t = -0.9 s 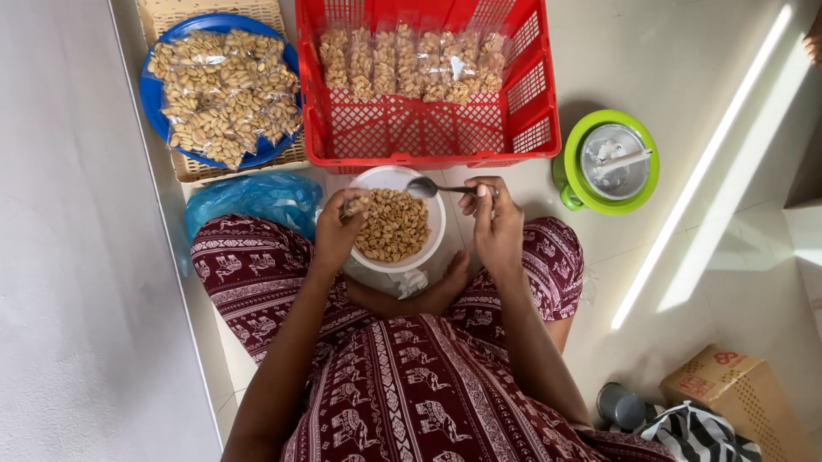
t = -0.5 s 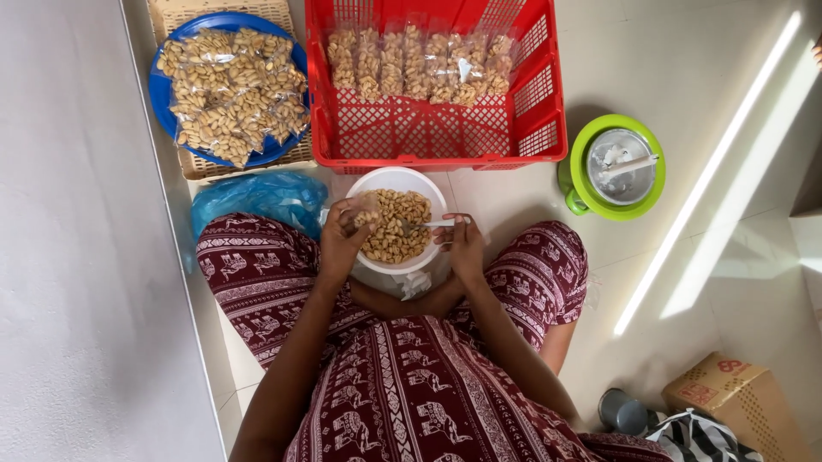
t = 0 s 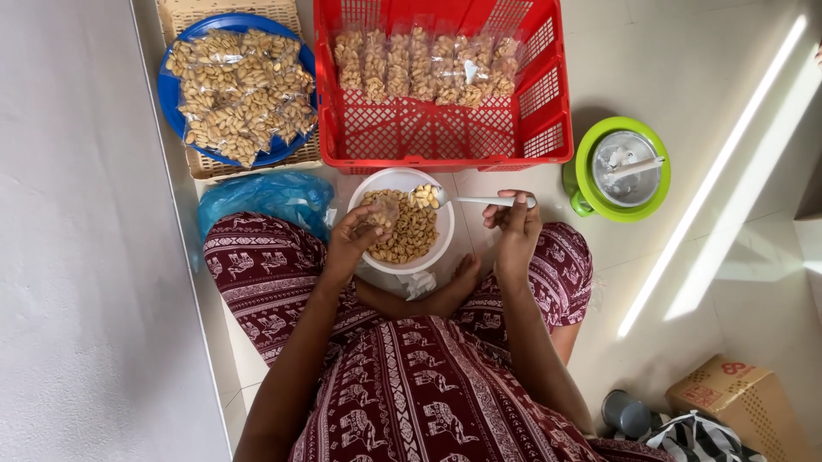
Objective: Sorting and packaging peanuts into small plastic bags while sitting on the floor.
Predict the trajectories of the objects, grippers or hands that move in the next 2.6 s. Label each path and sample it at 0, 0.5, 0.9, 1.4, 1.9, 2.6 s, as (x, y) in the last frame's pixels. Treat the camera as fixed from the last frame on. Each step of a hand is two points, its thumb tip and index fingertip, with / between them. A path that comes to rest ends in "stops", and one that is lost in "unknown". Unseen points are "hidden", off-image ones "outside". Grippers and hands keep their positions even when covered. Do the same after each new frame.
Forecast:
metal spoon: (470, 199) (461, 194) (443, 203) (431, 207) (457, 204) (426, 207)
right hand: (525, 195)/(503, 193) (519, 189)/(496, 187) (481, 199)/(464, 198) (455, 211)/(442, 209) (513, 191)/(488, 193) (457, 208)/(441, 204)

